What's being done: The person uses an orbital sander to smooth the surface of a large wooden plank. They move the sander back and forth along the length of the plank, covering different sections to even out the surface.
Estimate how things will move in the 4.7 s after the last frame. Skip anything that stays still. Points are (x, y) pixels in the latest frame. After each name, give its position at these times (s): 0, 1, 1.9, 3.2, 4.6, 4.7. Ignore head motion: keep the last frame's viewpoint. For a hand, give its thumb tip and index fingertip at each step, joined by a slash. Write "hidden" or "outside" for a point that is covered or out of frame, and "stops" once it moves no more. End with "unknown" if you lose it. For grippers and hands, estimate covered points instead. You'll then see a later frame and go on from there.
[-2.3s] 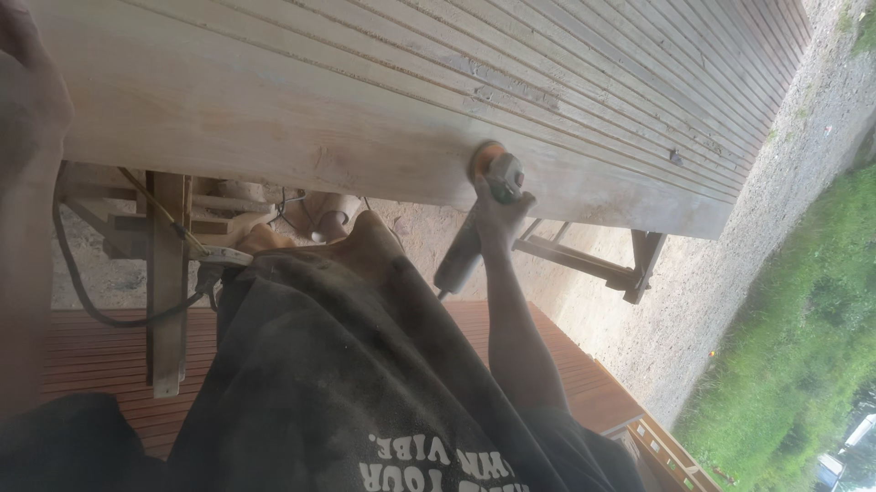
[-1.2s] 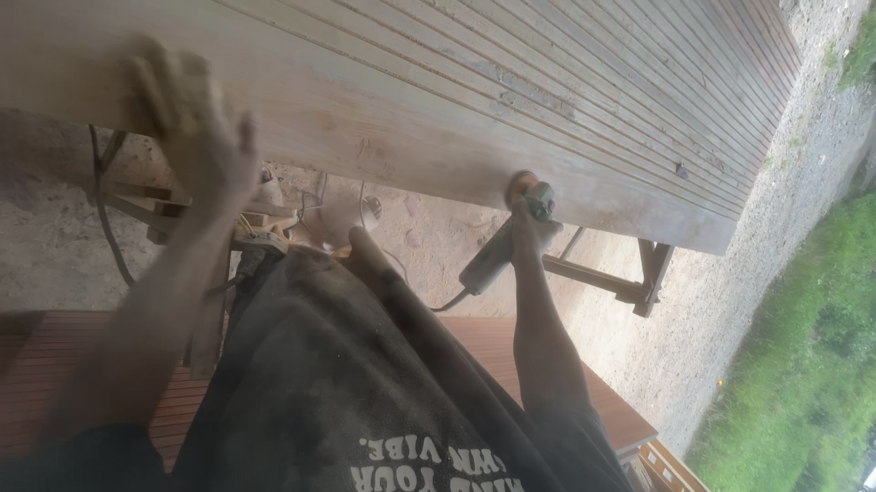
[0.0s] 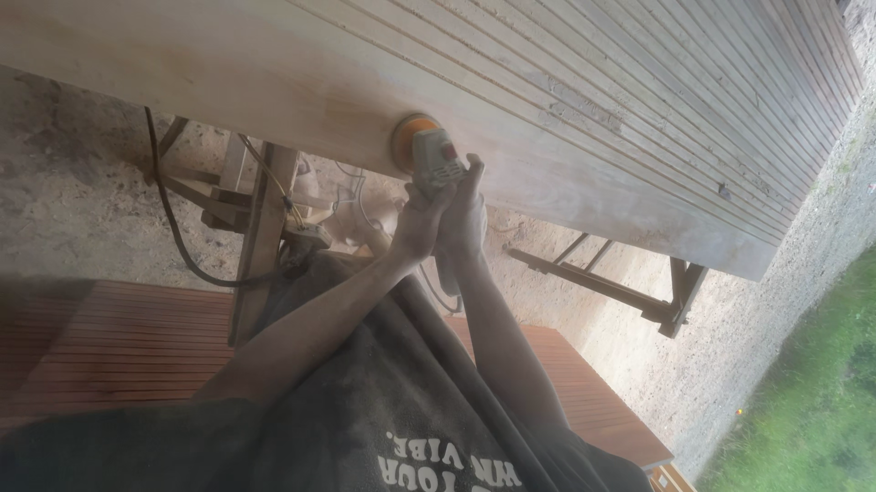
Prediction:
corded sander with orange disc: (435, 167) (495, 233) (551, 233) (432, 190) (488, 224) (472, 217)
left hand: (451, 189)/(450, 192) (502, 259)/(500, 256) (563, 253)/(553, 249) (437, 219)/(440, 212) (498, 251)/(487, 241) (482, 245)/(475, 240)
right hand: (454, 176)/(467, 158) (486, 249)/(525, 230) (559, 247)/(579, 232) (413, 214)/(467, 178) (466, 234)/(513, 221) (452, 229)/(494, 210)

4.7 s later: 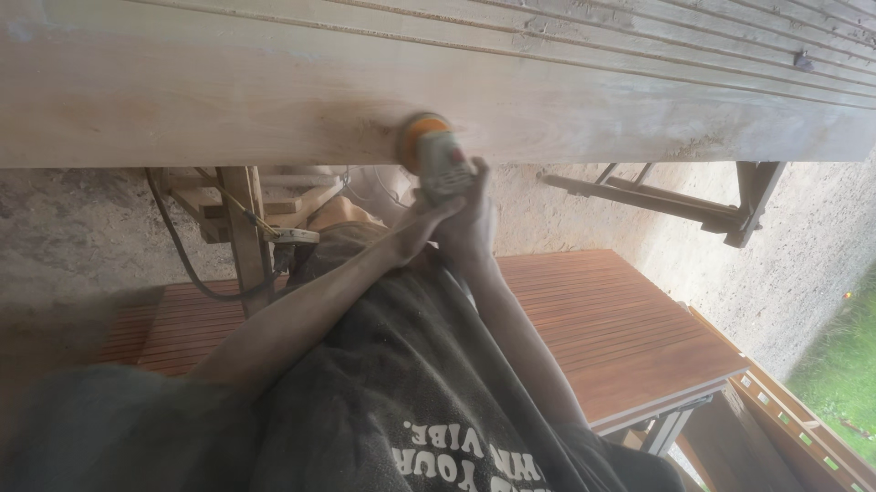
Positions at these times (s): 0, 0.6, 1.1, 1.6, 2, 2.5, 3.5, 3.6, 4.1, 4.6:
corded sander with orange disc: (442, 167) (467, 162) (366, 135) (484, 151) (546, 144) (347, 136) (557, 135) (551, 134) (412, 101) (558, 129)
left hand: (457, 198)/(460, 191) (483, 193)/(486, 185) (390, 163)/(405, 152) (496, 185)/(499, 171) (552, 174)/(536, 169) (369, 170)/(393, 159) (571, 162)/(551, 157) (565, 160)/(543, 155) (440, 134)/(445, 119) (573, 143)/(551, 147)
right hand: (418, 186)/(466, 153) (441, 184)/(494, 156) (371, 169)/(410, 107) (477, 171)/(521, 135) (521, 155)/(563, 145) (356, 168)/(387, 110) (532, 148)/(572, 140) (533, 144)/(567, 134) (420, 134)/(455, 87) (538, 134)/(580, 125)

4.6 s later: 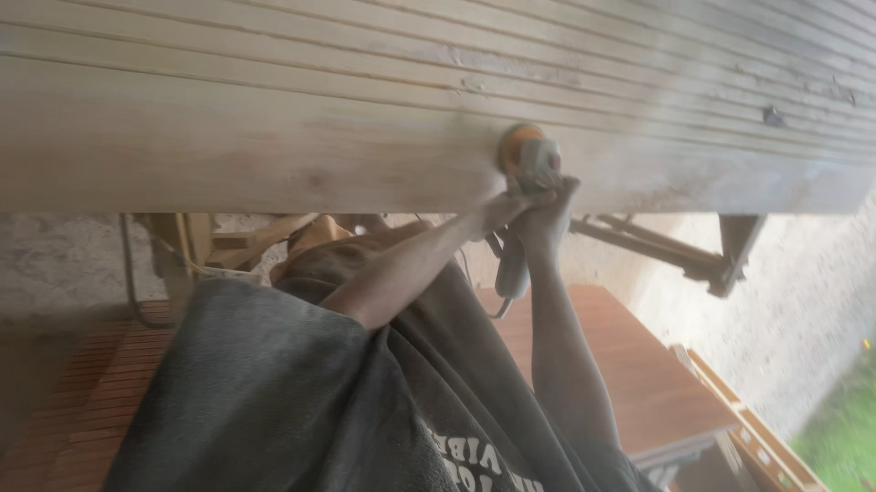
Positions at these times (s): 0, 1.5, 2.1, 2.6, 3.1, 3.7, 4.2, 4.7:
corded sander with orange disc: (532, 174) (332, 163) (59, 115) outside outside (56, 150) (154, 141) (273, 159)
left hand: (545, 189)/(529, 187) (356, 187)/(382, 183) (73, 145)/(152, 132) outside/(43, 111) outside (103, 181)/(163, 169) (187, 179)/(235, 174) (293, 195)/(328, 187)
right hand: (512, 179)/(553, 172) (295, 202)/(340, 146) (43, 160)/(53, 79) outside outside (11, 196)/(42, 125) (108, 189)/(154, 130) (231, 191)/(284, 154)

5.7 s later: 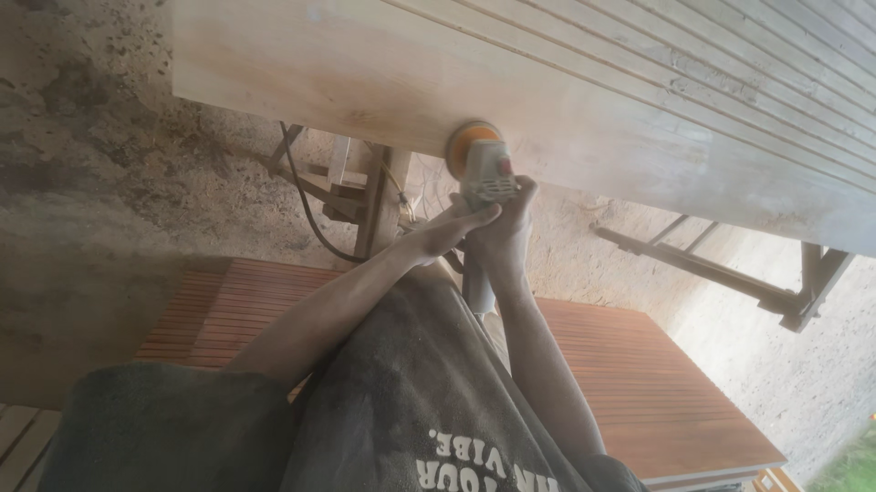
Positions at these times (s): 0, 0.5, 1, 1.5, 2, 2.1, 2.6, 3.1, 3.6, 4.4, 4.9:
corded sander with orange disc: (487, 178) (299, 89) (267, 94) (476, 183) (643, 241) (661, 242) (717, 240) (770, 237) (795, 260) (850, 235) outside
left hand: (496, 209)/(493, 201) (309, 126)/(362, 131) (283, 122)/(345, 131) (488, 208)/(496, 211) (591, 257)/(564, 257) (594, 239)/(573, 229) (623, 202)/(612, 138) (696, 195)/(707, 141) (739, 193)/(746, 138) (775, 188)/(798, 144) (810, 195)/(828, 153)
right hand: (458, 195)/(510, 182) (264, 122)/(319, 79) (257, 136)/(306, 82) (452, 205)/(510, 173) (616, 255)/(658, 248) (635, 256)/(673, 253) (695, 251)/(733, 250) (746, 250)/(781, 250) (781, 257)/(812, 266) (825, 240)/(852, 249) (866, 239)/outside

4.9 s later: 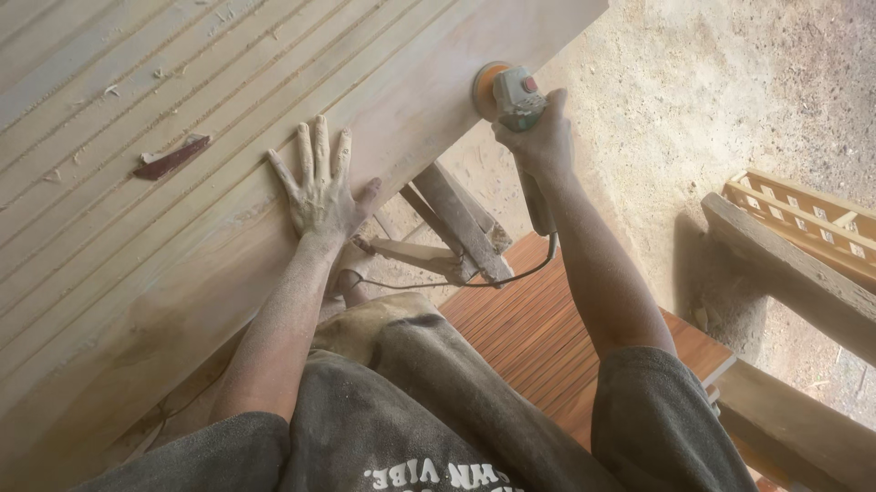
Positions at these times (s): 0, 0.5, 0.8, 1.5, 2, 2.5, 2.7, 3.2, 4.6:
corded sander with orange disc: (517, 104) (561, 54) (590, 23) outside outside (575, 9) (578, 4) (590, 45) (565, 44)
right hand: (497, 126)/(540, 101) (537, 70)/(584, 50) (566, 27)/(616, 14) (558, 8)/outside (562, 11)/outside (550, 25)/(596, 14) (553, 16)/(602, 5) (565, 52)/(611, 37) (543, 66)/(586, 45)

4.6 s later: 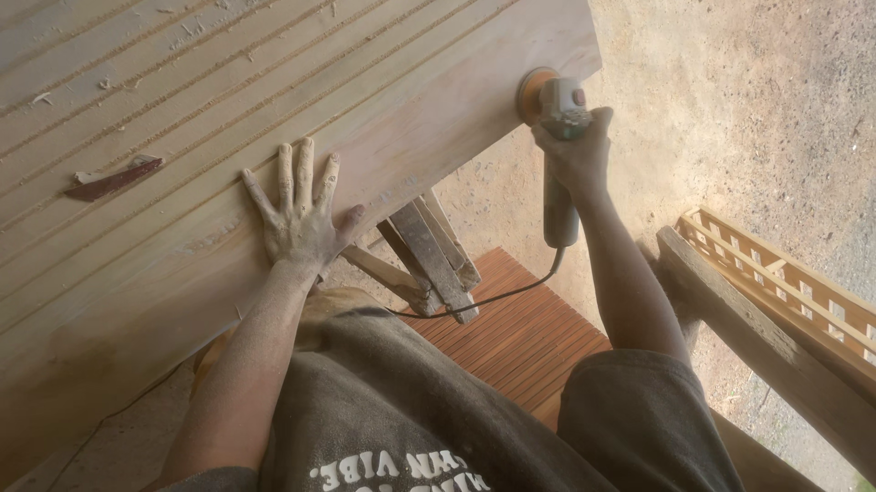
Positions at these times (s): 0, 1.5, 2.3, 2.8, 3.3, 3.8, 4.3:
corded sander with orange disc: (560, 116) (534, 128) (525, 140) (500, 128) (555, 73) (625, 40) (579, 55)
left hand: (361, 214)/(332, 161) (378, 208)/(345, 159) (379, 209)/(350, 160) (380, 206)/(352, 159) (378, 203)/(351, 156) (382, 202)/(355, 153) (385, 203)/(360, 154)
right hand: (534, 133)/(579, 120) (513, 143)/(555, 130) (505, 160)/(543, 141) (486, 156)/(525, 129) (532, 97)/(575, 75) (599, 48)/(649, 38) (556, 72)/(602, 51)

